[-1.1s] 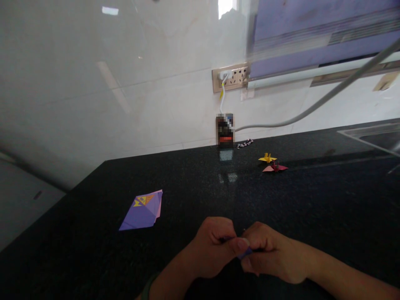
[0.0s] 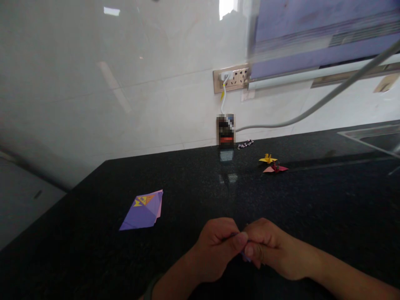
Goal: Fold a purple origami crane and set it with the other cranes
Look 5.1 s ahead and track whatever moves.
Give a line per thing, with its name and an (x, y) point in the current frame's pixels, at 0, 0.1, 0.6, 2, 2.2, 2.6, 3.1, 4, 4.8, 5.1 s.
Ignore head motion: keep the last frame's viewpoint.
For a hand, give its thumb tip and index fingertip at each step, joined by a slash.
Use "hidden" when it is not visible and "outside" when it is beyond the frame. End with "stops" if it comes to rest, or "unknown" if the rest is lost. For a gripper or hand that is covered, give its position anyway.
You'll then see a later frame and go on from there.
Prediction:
small folded purple origami paper: (244, 250) (241, 247) (242, 234) (240, 235) (238, 217) (236, 212) stops
left hand: (245, 235)/(245, 258) (242, 230)/(240, 252) (237, 227)/(235, 243) (236, 223)/(233, 243) (241, 227)/(243, 228) (239, 221)/(233, 214) (239, 224)/(229, 212) (238, 224)/(232, 216) stops
right hand: (243, 250)/(252, 269) (241, 245)/(248, 262) (241, 240)/(245, 245) (240, 227)/(248, 245) (242, 216)/(241, 228) (239, 219)/(240, 219) (239, 217)/(243, 218) (239, 219)/(240, 215) (239, 219)/(242, 218) (239, 219)/(241, 219)

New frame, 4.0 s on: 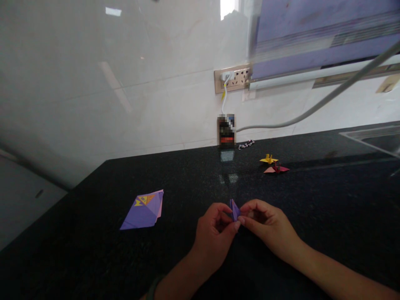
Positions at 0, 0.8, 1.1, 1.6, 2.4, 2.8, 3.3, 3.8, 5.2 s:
small folded purple origami paper: (235, 211) (236, 212) (237, 212) (236, 213) (239, 217) (239, 217) (240, 222) (238, 220) (238, 220)
left hand: (239, 224)/(232, 215) (238, 224)/(233, 216) (238, 225)/(233, 215) (241, 222)/(241, 221) (243, 227)/(239, 225) (245, 228)/(239, 225) (241, 224)/(239, 223) (239, 221)/(237, 221) (238, 220)/(240, 227)
right hand: (239, 219)/(241, 215) (239, 219)/(243, 218) (240, 218)/(242, 219) (240, 222)/(239, 221) (245, 227)/(244, 224) (245, 229)/(243, 224) (246, 227)/(245, 227) (242, 220)/(240, 217) (240, 220)/(241, 226)

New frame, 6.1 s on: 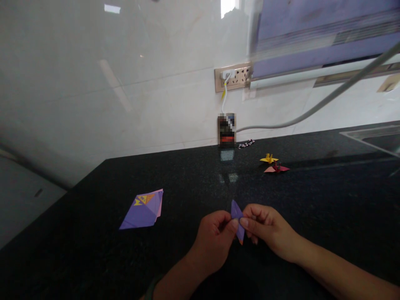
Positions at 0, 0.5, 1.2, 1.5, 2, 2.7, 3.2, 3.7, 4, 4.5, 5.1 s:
small folded purple origami paper: (238, 221) (238, 212) (237, 212) (236, 212) (235, 213) (235, 213) (235, 213) (238, 217) (240, 219) (238, 219) (240, 222)
left hand: (237, 220)/(239, 233) (242, 224)/(245, 223) (241, 222)/(242, 217) (235, 217)/(240, 217) (239, 222)/(244, 219) (238, 222)/(243, 218) (237, 223)/(244, 221) (236, 223)/(235, 212) (242, 224)/(241, 218) (242, 223)/(239, 221) (245, 226)/(239, 222)
right hand: (240, 221)/(244, 229) (242, 217)/(244, 222) (241, 221)/(240, 225) (241, 217)/(244, 218) (242, 219)/(243, 221) (242, 219)/(243, 221) (245, 221)/(241, 222) (242, 219)/(242, 220) (244, 221)/(241, 223) (242, 221)/(240, 222) (243, 225)/(240, 226)

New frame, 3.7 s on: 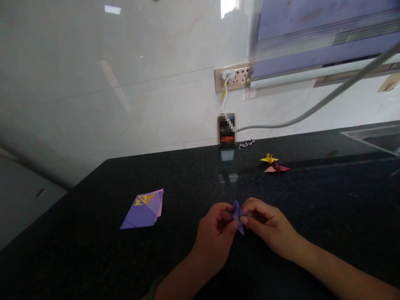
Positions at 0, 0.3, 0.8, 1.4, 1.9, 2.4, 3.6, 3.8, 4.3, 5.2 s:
small folded purple origami paper: (238, 217) (240, 219) (238, 219) (240, 222) (242, 225) (243, 227) (238, 218) (239, 220) (238, 218) (240, 222)
left hand: (236, 222)/(235, 212) (242, 223)/(241, 218) (242, 223)/(239, 221) (245, 226)/(239, 222) (245, 228)/(237, 226) (238, 224)/(238, 223) (240, 222)/(242, 218) (240, 223)/(241, 218) (240, 224)/(240, 225) (243, 226)/(241, 229)
right hand: (242, 218)/(242, 220) (244, 221)/(241, 222) (242, 221)/(240, 222) (243, 225)/(240, 226) (248, 229)/(243, 225) (250, 229)/(244, 230) (242, 225)/(241, 221) (243, 223)/(241, 220) (242, 222)/(241, 225) (242, 226)/(245, 229)

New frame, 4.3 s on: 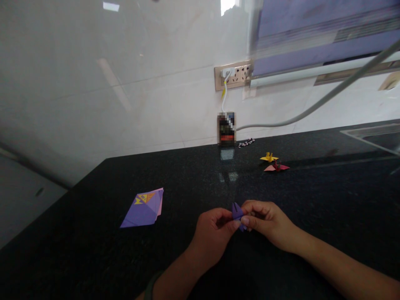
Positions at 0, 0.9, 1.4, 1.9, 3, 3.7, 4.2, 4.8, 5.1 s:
small folded purple origami paper: (238, 216) (240, 220) (239, 219) (239, 220) (237, 218) (241, 222) stops
left hand: (240, 222)/(240, 223) (243, 225)/(241, 227) (237, 217)/(240, 224) (237, 220)/(236, 231) (235, 220)/(236, 229) (236, 224)/(236, 233) (235, 220)/(234, 229) (240, 225)/(239, 234) (236, 223)/(236, 231)
right hand: (242, 220)/(241, 223) (242, 224)/(245, 227) (240, 215)/(243, 226) (241, 219)/(245, 229) (239, 217)/(242, 224) (238, 223)/(249, 231) (239, 220)/(243, 229) (239, 225)/(246, 238) (241, 220)/(244, 235)

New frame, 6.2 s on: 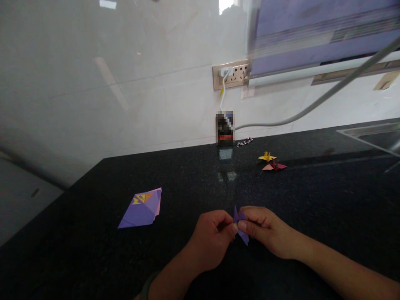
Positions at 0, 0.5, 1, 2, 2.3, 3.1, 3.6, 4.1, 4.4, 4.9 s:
small folded purple origami paper: (241, 223) (238, 222) (238, 220) (237, 217) (233, 215) (232, 221) (232, 219) (240, 220) stops
left hand: (236, 227)/(235, 234) (236, 223)/(235, 230) (236, 219)/(236, 227) (237, 216)/(238, 222) (232, 210)/(234, 216) (231, 212)/(231, 214) (231, 210)/(230, 213) (240, 223)/(237, 218) (240, 219)/(238, 226) (242, 226)/(242, 229)
right hand: (238, 224)/(246, 238) (239, 222)/(241, 235) (238, 223)/(241, 233) (238, 223)/(242, 233) (240, 220)/(242, 229) (242, 226)/(236, 225) (246, 210)/(240, 209) (238, 211)/(238, 218) (239, 208)/(240, 216) (237, 212)/(238, 219)

